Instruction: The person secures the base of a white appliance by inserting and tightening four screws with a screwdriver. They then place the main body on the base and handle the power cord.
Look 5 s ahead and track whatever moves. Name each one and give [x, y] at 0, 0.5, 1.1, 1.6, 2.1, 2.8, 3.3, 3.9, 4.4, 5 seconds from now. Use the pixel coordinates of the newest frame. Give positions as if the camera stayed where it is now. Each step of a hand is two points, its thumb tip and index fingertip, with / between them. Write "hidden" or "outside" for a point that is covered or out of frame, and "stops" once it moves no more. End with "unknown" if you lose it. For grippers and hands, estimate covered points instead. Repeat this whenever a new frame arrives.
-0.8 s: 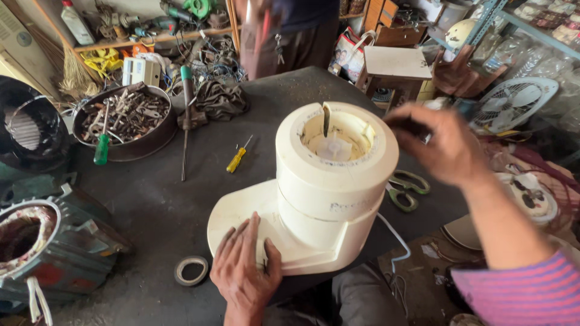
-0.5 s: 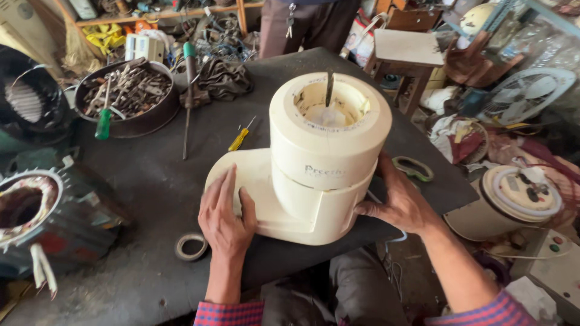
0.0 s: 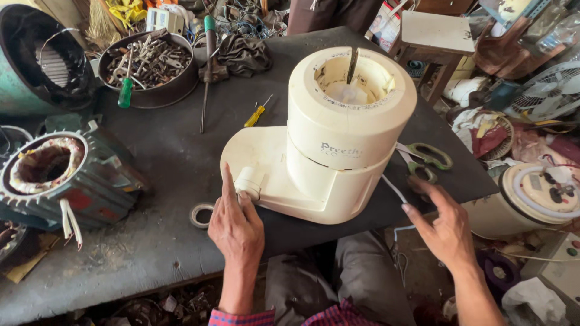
white power cord with plug: [401, 199] [401, 199] [479, 217] [498, 224] outside outside outside outside outside outside
left hand: [240, 192]/[218, 165] [237, 193]/[204, 166] [357, 244]/[355, 205] [438, 196]/[460, 171] [478, 253]/[500, 213] outside outside outside [541, 289]/[555, 306] outside
right hand: [405, 204]/[413, 176] [411, 219]/[416, 201] [440, 215]/[443, 197] [442, 237]/[443, 226] outside/[577, 201] [515, 270]/[523, 253] outside [466, 297]/[454, 281] outside [412, 301]/[408, 268]

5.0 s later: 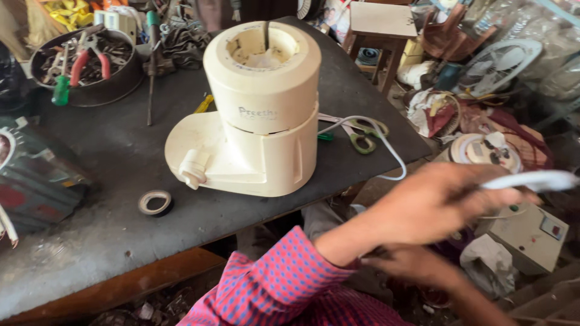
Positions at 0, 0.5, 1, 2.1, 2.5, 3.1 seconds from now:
white power cord with plug: [507, 182] [463, 180] [473, 183] [395, 166] [403, 172] [382, 129]
left hand: [512, 201]/[518, 195] [461, 229]/[436, 165] [393, 236]/[395, 219] [458, 221]/[489, 188] [461, 214]/[464, 210] [405, 167]/[417, 143]
right hand: [368, 262]/[363, 233] [524, 187]/[500, 179] outside [487, 169]/[443, 167] [465, 153]/[436, 142] [381, 125]/[384, 116]

